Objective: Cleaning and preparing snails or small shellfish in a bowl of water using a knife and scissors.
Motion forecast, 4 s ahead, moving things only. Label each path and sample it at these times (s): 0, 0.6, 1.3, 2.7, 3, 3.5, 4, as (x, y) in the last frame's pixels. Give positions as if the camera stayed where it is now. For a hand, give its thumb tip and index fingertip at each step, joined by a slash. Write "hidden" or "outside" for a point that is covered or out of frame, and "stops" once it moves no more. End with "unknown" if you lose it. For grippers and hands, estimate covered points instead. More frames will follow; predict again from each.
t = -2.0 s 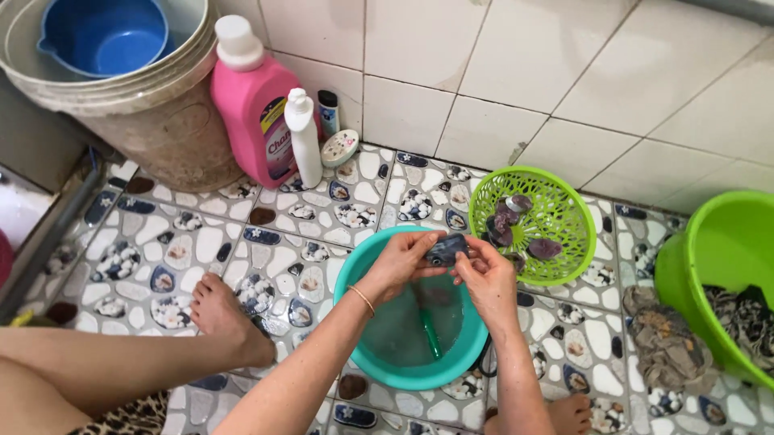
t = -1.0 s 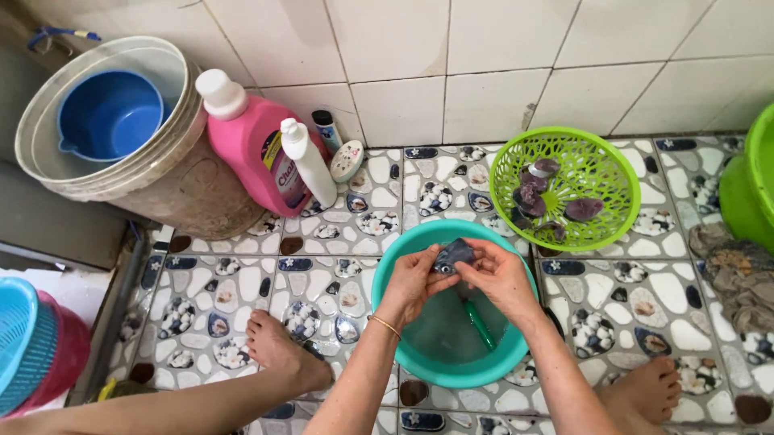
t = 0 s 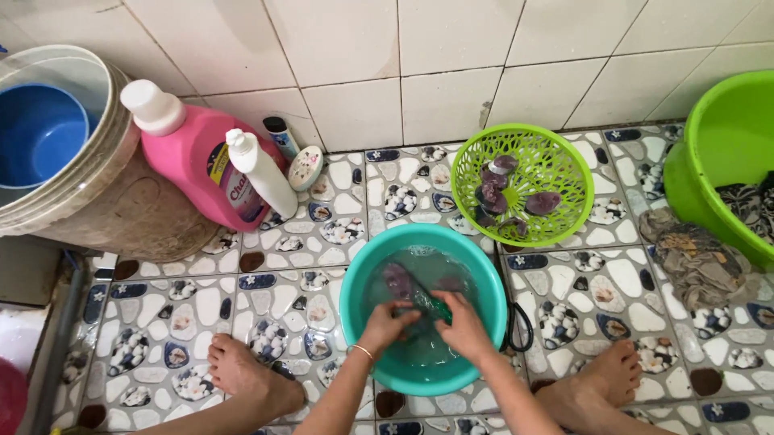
purple-gray fish chunk: (398, 282) (394, 279) (407, 317) (388, 277) (392, 277) (395, 271) (394, 265)
green-handled knife: (433, 303) (421, 316) (421, 312) (407, 293) (413, 290) (420, 294) (425, 294)
left hand: (418, 315)/(412, 309) (391, 311)/(406, 278) (406, 332)/(388, 300) (376, 263)/(391, 277) (376, 264)/(393, 272) (385, 264)/(394, 264) (382, 256)/(391, 256)
right hand: (443, 320)/(439, 293) (475, 251)/(465, 247) (425, 337)/(429, 303) (411, 298)/(404, 283) (412, 296)/(409, 281) (414, 295)/(410, 284) (419, 296)/(415, 285)

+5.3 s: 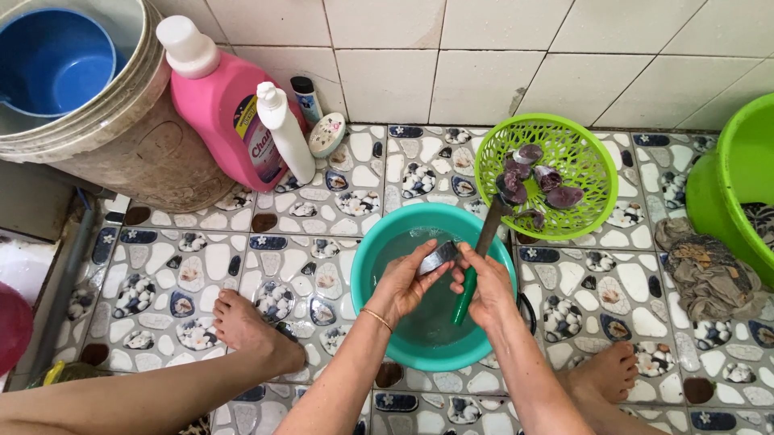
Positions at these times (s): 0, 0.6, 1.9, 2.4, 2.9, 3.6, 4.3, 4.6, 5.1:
purple-gray fish chunk: (439, 256) (429, 254) (403, 236) (403, 240) (405, 241) (406, 239) (416, 243) (405, 265) (427, 287)
green-handled knife: (478, 259) (434, 284) stops
black scissors: (522, 303) (522, 303) (501, 249) (455, 259) (457, 261) (459, 261) (537, 273) (533, 297) (531, 296)
left hand: (429, 242)/(437, 249) (421, 240)/(427, 245) (419, 242)/(408, 227) (421, 243)/(410, 228) (423, 241)/(411, 228) (424, 240)/(411, 229) (397, 229)/(420, 231) (414, 264)/(398, 252) (423, 289)/(417, 282)
right hand: (464, 247)/(464, 256) (463, 276)/(464, 272) (487, 262)/(514, 271) (446, 287)/(479, 273) (450, 288)/(480, 283) (452, 289)/(486, 286) (541, 294)/(556, 297) (528, 312)/(547, 311) (484, 274)/(487, 249)

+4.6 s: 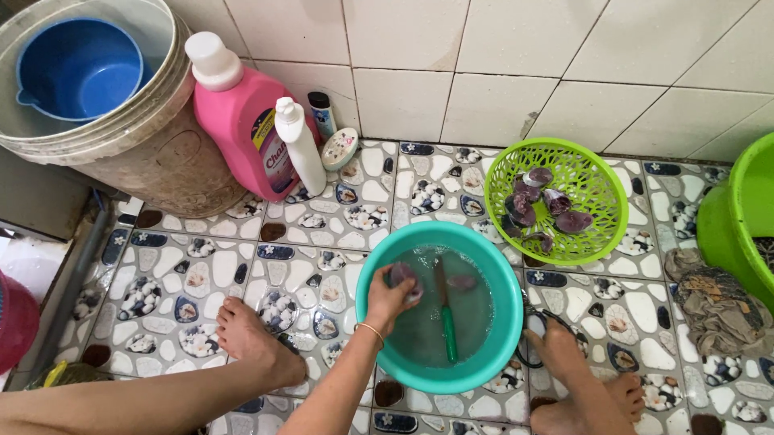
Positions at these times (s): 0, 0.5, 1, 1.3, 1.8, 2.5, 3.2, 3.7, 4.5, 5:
purple-gray fish chunk: (404, 280) (425, 303) (493, 238) (537, 204) stops
small purple-silver fish chunk: (462, 282) (462, 282) (462, 282) (454, 282) (441, 282) (413, 274) (419, 259) (437, 265) (411, 252) (412, 251)
black scissors: (531, 317) (529, 316) (527, 315) (525, 315) (525, 315) (525, 315) (525, 315) (525, 315) (529, 312) (523, 289)
left hand: (412, 279)/(397, 266) (420, 304)/(415, 297) (403, 280)/(406, 274) (406, 301)/(406, 294) (414, 295)/(422, 284) (399, 259)/(412, 259) (401, 249)/(408, 248) (441, 277)/(440, 260) (427, 256)/(412, 242) (424, 256)/(414, 238)
right hand: (526, 332)/(544, 332) (483, 292)/(487, 267) (498, 245)/(487, 247) (459, 293)/(445, 262) (454, 281)/(442, 281) (433, 283)/(431, 271) (453, 258)/(450, 257) (463, 254)/(456, 253) (532, 337)/(549, 326) (513, 302)/(532, 317)

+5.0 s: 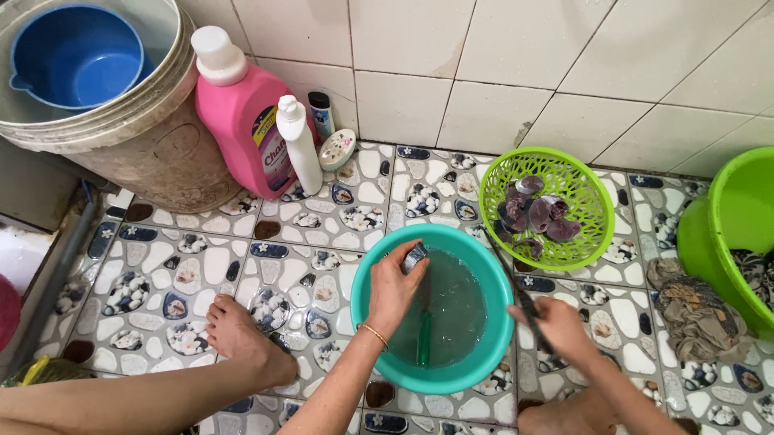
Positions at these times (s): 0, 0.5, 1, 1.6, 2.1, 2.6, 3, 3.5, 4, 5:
small purple-silver fish chunk: (415, 256) (418, 261) (420, 260) (422, 259) (421, 265) (397, 267) (406, 277) (408, 278) (401, 268) (403, 267)
green-handled knife: (426, 314) (426, 314) (426, 314) (426, 314) (426, 314) (426, 314) (430, 303) (440, 285) (439, 286) (443, 299)
black scissors: (521, 297) (454, 277) (454, 278) (531, 301) (524, 319) stops
left hand: (425, 261)/(416, 243) (431, 262)/(425, 244) (431, 264)/(425, 247) (407, 245)/(431, 242) (412, 250)/(439, 251) (406, 266)/(404, 262) (417, 285)/(413, 264) (419, 284)/(415, 263) (410, 275)/(404, 254) (411, 278)/(408, 253)
right hand: (510, 310)/(528, 326) (443, 306)/(477, 293) (444, 306)/(481, 306) (527, 321)/(553, 326) (523, 338)/(535, 331) (488, 281)/(489, 266) (425, 336)/(436, 291) (437, 291)/(435, 267) (443, 301)/(435, 268) (446, 315)/(427, 282)

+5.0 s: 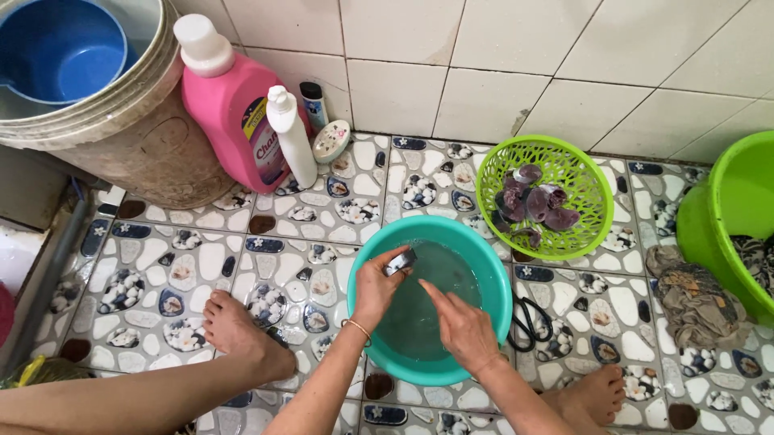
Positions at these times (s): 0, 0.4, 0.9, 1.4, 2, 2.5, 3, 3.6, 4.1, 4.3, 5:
small purple-silver fish chunk: (400, 261) (404, 262) (405, 262) (405, 263) (420, 334) (405, 272) (413, 273) (410, 267) stops
green-handled knife: (440, 298) (446, 287) (446, 287) (447, 294) (464, 297) (457, 287) (464, 281) (464, 283) (463, 279) (463, 285) (464, 289)
left hand: (408, 272)/(405, 247) (412, 273)/(409, 248) (414, 272)/(412, 248) (412, 275)/(411, 249) (417, 335)/(414, 317) (415, 283)/(409, 266) (411, 262)/(425, 254) (395, 240)/(423, 255) (397, 237)/(424, 257) stops
right hand: (444, 309)/(425, 277) (451, 300)/(439, 268) (444, 304)/(429, 275) (448, 309)/(429, 280) (462, 296)/(458, 281) (452, 287)/(449, 273) (457, 275)/(454, 263) (449, 273)/(449, 262) (446, 275)/(445, 265) (444, 284)/(439, 274) (445, 288)/(441, 276)

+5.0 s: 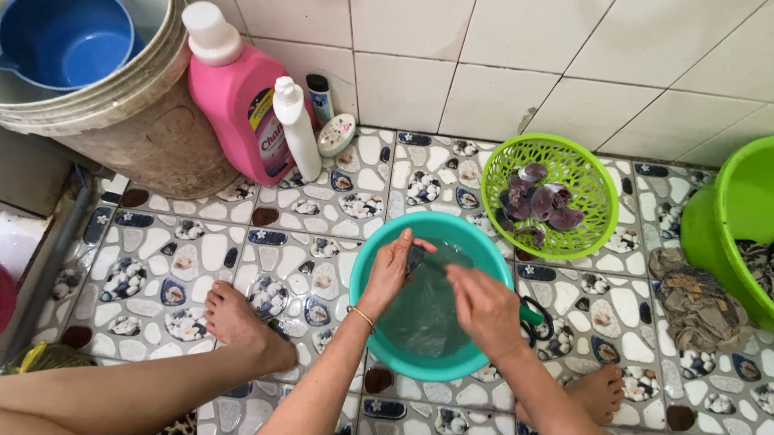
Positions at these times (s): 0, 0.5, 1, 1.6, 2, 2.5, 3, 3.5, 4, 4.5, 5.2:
small purple-silver fish chunk: (414, 259) (416, 262) (416, 262) (417, 261) (417, 261) (419, 260) (409, 258) (422, 305) (417, 272) (412, 291) (562, 198)
green-handled knife: (473, 283) (477, 278) (469, 290) (470, 288) (469, 293) (474, 286) (471, 299) (495, 313) (476, 289) (464, 308) (523, 309)
left hand: (407, 232)/(430, 254) (408, 235)/(432, 257) (409, 236)/(433, 257) (412, 235)/(435, 257) (412, 235)/(436, 258) (414, 235)/(437, 257) (400, 233)/(423, 246) (429, 295)/(422, 289) (409, 242)/(439, 248) (426, 293)/(424, 289) (361, 258)/(355, 259)
right hand: (450, 283)/(447, 271) (456, 273)/(453, 263) (453, 280)/(450, 270) (456, 277)/(454, 265) (454, 285)/(451, 274) (455, 276)/(455, 264) (452, 292)/(448, 279) (481, 300)/(477, 292) (469, 285)/(468, 270) (459, 307)/(456, 287) (502, 294)/(507, 299)

